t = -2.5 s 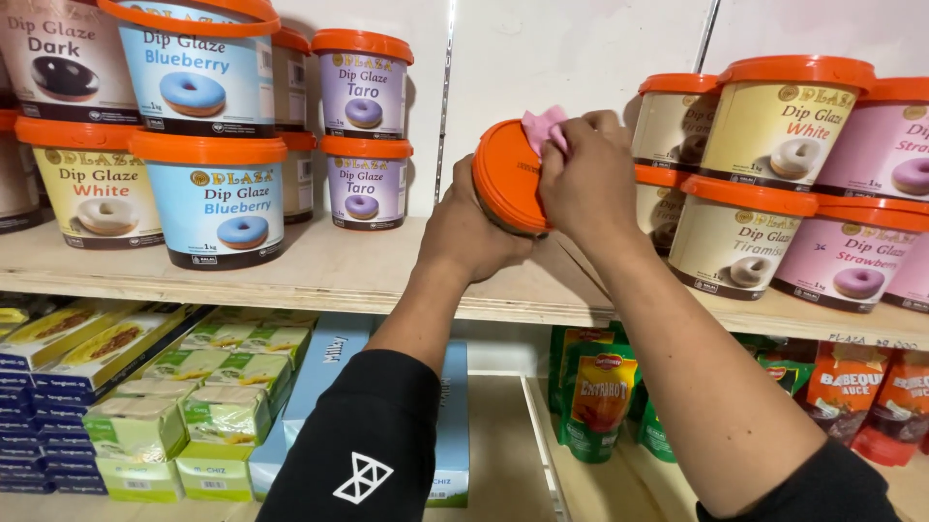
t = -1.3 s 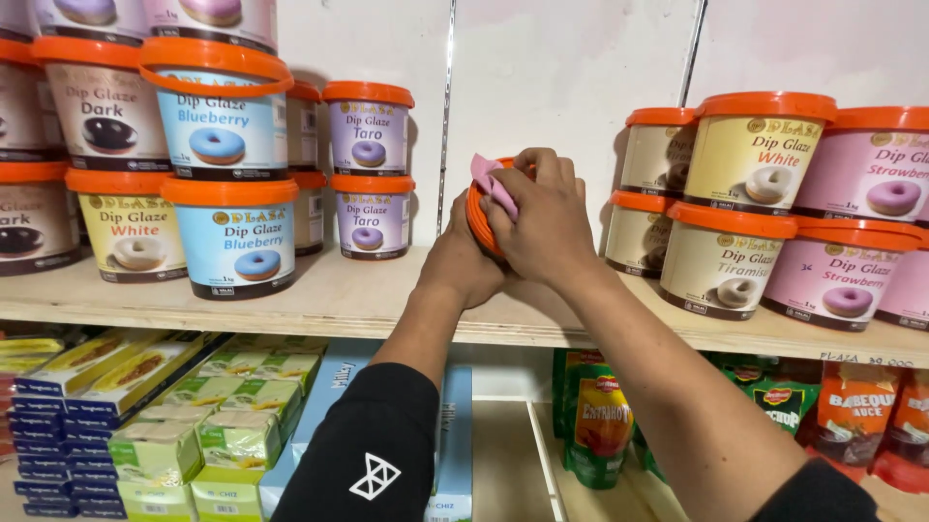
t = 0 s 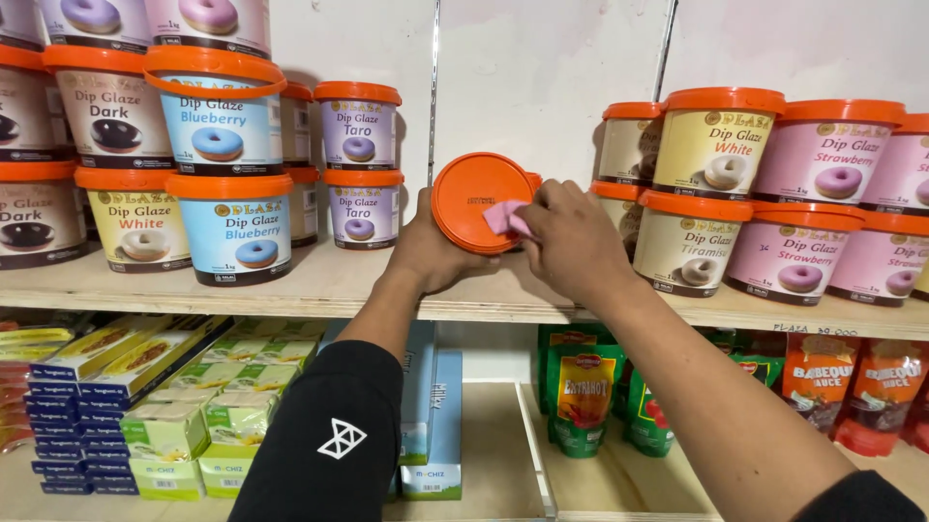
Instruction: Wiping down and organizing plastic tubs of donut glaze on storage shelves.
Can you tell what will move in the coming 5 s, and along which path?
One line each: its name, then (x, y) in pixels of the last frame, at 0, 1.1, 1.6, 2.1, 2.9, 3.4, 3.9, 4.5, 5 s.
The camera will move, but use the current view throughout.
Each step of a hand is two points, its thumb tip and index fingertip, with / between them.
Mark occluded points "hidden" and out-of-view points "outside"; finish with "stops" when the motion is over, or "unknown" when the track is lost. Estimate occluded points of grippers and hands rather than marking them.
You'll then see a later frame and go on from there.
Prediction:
beige tiramisu glaze tub: (483, 203) (507, 160) (499, 152) (493, 137) (505, 133) (513, 169) (542, 150) (544, 142) (505, 117)
pink cloth: (507, 218) (468, 149) (513, 99) (497, 163) (611, 117) (589, 145) hidden hidden (581, 147)
left hand: (503, 265)/(443, 194) (526, 227)/(463, 129) (539, 206)/(466, 117) (518, 186)/(447, 116) (546, 193)/(459, 117) (578, 161)/(471, 132) (565, 155)/(484, 121) (595, 167)/(478, 100) (556, 127)/(467, 101)
right hand: (522, 243)/(511, 228) (480, 153)/(467, 131) (543, 116)/(537, 69) (513, 187)/(519, 184) (604, 110)/(593, 96) (578, 162)/(553, 163) (599, 150)/(569, 140) (603, 132)/(570, 132) (589, 151)/(566, 144)

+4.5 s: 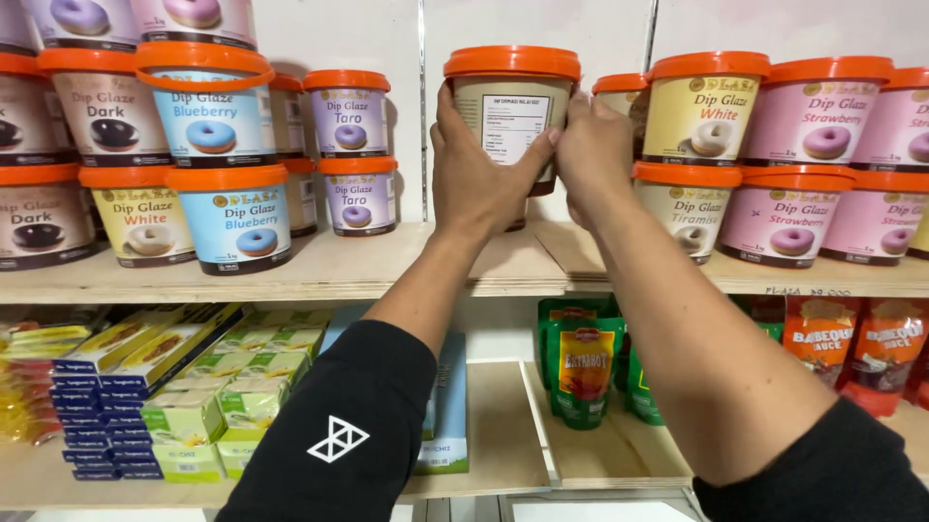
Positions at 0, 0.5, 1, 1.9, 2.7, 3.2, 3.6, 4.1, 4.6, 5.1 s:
beige tiramisu glaze tub: (508, 119) (465, 97) (446, 84) (491, 78) (506, 102) (504, 84) (476, 98) (466, 104) stops
pink cloth: hidden (549, 122) (514, 175) hidden hidden hidden (396, 266) (399, 261) stops
left hand: (557, 140)/(443, 83) (513, 103)/(432, 84) (510, 107)/(372, 81) (528, 94)/(457, 82) (512, 99)/(488, 105) (485, 229)/(458, 224) (491, 253)/(458, 244) (494, 245)/(469, 244) stops
right hand: (569, 106)/(538, 109) (556, 126)/(534, 121) (537, 151)/(512, 140) (591, 64)/(530, 82) (483, 147)/(530, 100) (479, 115)/(519, 96) (465, 123)/(503, 99) (459, 128)/(475, 117) (464, 134)/(491, 129) (463, 133)/(488, 129)

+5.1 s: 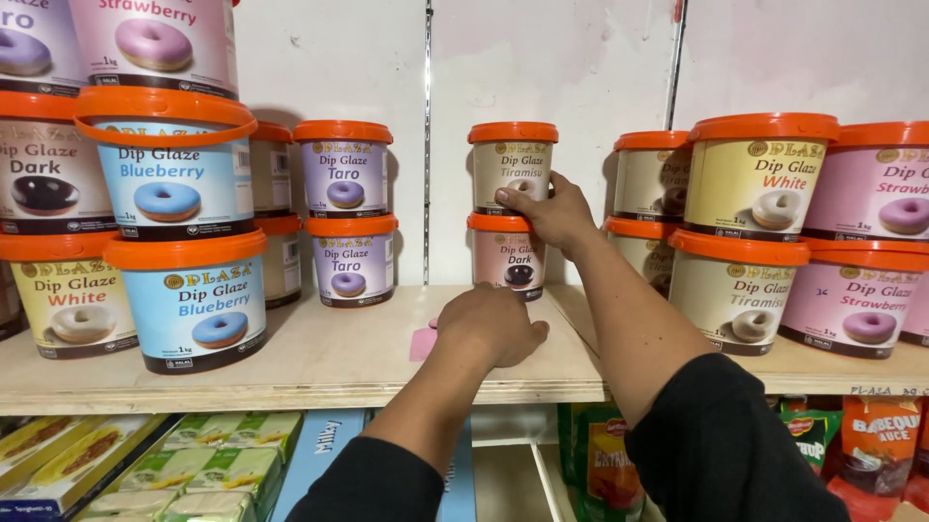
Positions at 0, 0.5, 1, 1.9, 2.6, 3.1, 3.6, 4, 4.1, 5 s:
pink cloth: (424, 344) (429, 343) (442, 337) (470, 324) (510, 298) (561, 264) (629, 218) (483, 189) (465, 190) (488, 190)
pink strawberry glaze tub: (154, 41) (154, 41) (154, 41) (151, 9) (388, 134) (504, 253) (487, 259) (477, 260) (475, 259) (504, 266)
left hand: (543, 329)/(509, 321) (545, 324)/(505, 316) (472, 204)/(474, 208) (200, 62)/outside (448, 150)/(343, 72) (522, 336)/(454, 218) (506, 327)/(437, 225) (500, 341)/(435, 221) (507, 334)/(436, 217) (519, 339)/(471, 214)
right hand: (498, 193)/(524, 187) (498, 199)/(535, 194) (511, 247)/(497, 246) (455, 334)/(472, 313) (505, 287)/(515, 289) (533, 283)/(550, 276) (614, 215)/(673, 196) (482, 192)/(498, 188) (468, 191)/(480, 192) (486, 193)/(496, 191)

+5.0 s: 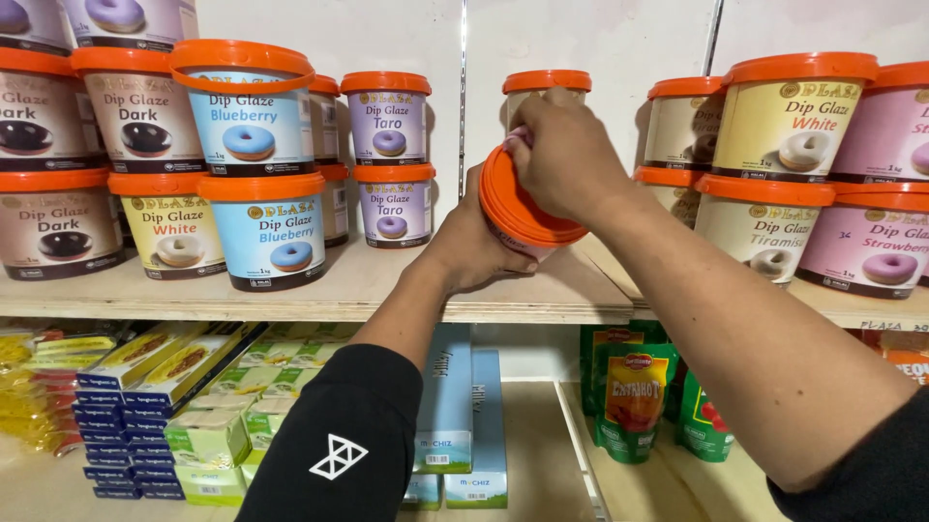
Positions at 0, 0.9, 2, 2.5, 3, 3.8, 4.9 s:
pink cloth: (515, 136) (511, 166) (609, 104) (545, 33) (659, 25) hidden hidden
pink strawberry glaze tub: (528, 206) (496, 127) (549, 101) (528, 127) (569, 114) (624, 108) (668, 54)
left hand: (540, 269)/(499, 160) (528, 173)/(459, 108) (563, 181)/(495, 60) (582, 199)/(515, 65) (611, 143)/(577, 123) (638, 141)/(611, 106) (754, 37)/outside
right hand: (514, 139)/(523, 138) (513, 171)/(510, 150) (609, 111)/(627, 98) (560, 73)/(559, 60) (665, 21)/(648, 10) (669, 76)/(625, 90) (793, 13)/outside

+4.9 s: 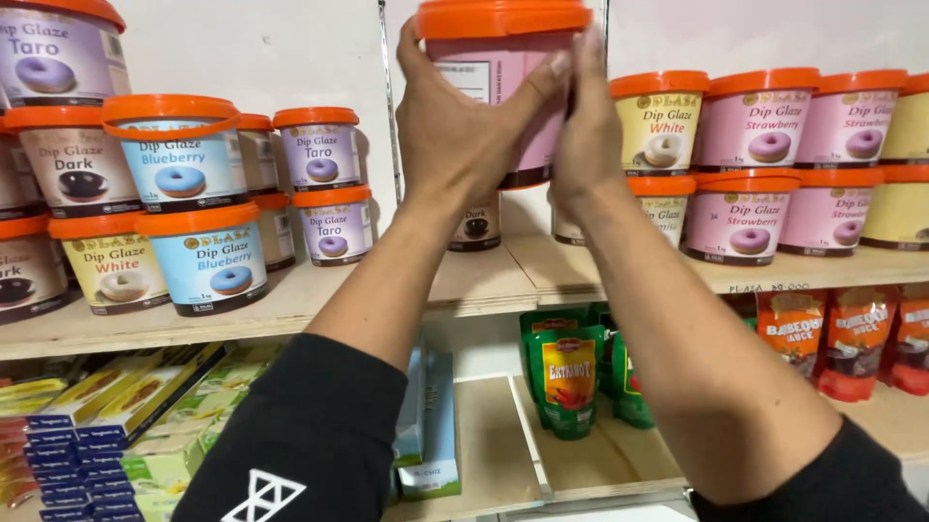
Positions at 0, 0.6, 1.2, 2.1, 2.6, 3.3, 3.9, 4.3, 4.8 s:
pink cloth: hidden hidden hidden (423, 258) (432, 311) (435, 321) (430, 320) stops
pink strawberry glaze tub: (505, 87) (491, 79) (485, 117) (496, 203) (487, 228) stops
left hand: (561, 71)/(425, 16) (567, 81)/(409, 11) (429, 55)/(492, 57) (438, 135)/(433, 138) (465, 219)/(444, 183) (484, 287)/(466, 252) (484, 288)/(463, 246) (487, 291)/(461, 244) (476, 285)/(445, 240)
right hand: (607, 45)/(580, 22) (592, 63)/(494, 61) (573, 94)/(472, 88) (474, 227)/(492, 196) (473, 258)/(489, 225) (500, 262)/(505, 230) (505, 280)/(508, 253) (508, 280)/(503, 252) (503, 277)/(497, 248)

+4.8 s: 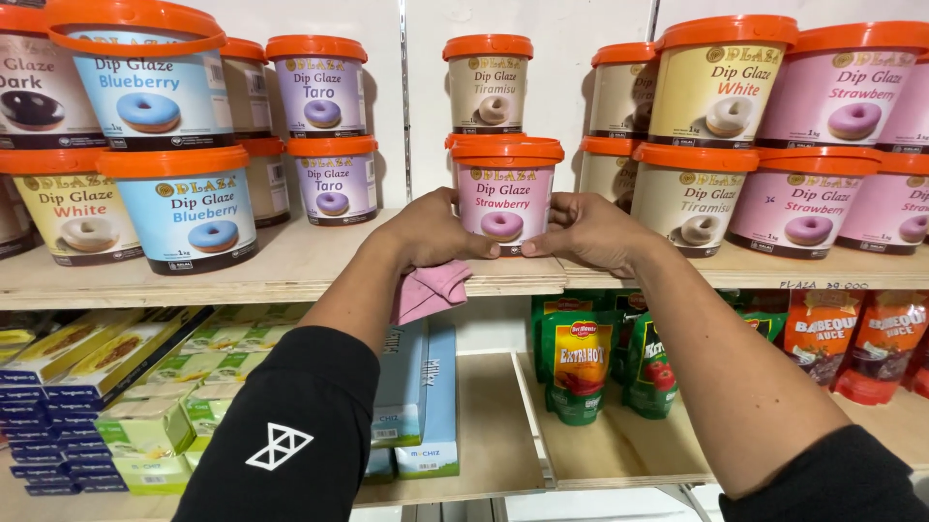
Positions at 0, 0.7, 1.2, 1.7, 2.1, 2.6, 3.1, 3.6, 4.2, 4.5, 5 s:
pink cloth: (433, 290) (437, 291) (440, 289) (441, 292) (444, 292) (450, 288) (424, 238) (426, 204) (423, 207) (423, 214) (460, 230)
blue blueberry glaze tub: (148, 75) (148, 75) (148, 75) (148, 75) (148, 75) (148, 75) (148, 75) (148, 75) (150, 64) (150, 30) (387, 186)
left hand: (495, 256)/(460, 202) (507, 262)/(480, 207) (507, 258)/(485, 204) (505, 257)/(476, 188) (509, 255)/(476, 188) (489, 219)/(430, 167) (414, 103)/(430, 92) (256, 49)/outside (205, 67)/outside (229, 47)/outside (439, 198)/(326, 127)
right hand: (527, 249)/(520, 215) (530, 247)/(528, 214) (530, 244)/(527, 209) (519, 242)/(524, 212) (520, 241)/(518, 217) (550, 223)/(563, 175) (427, 203)/(417, 140) (425, 248)/(424, 221) (418, 249)/(424, 227) (415, 252)/(422, 229) (459, 206)/(448, 189)

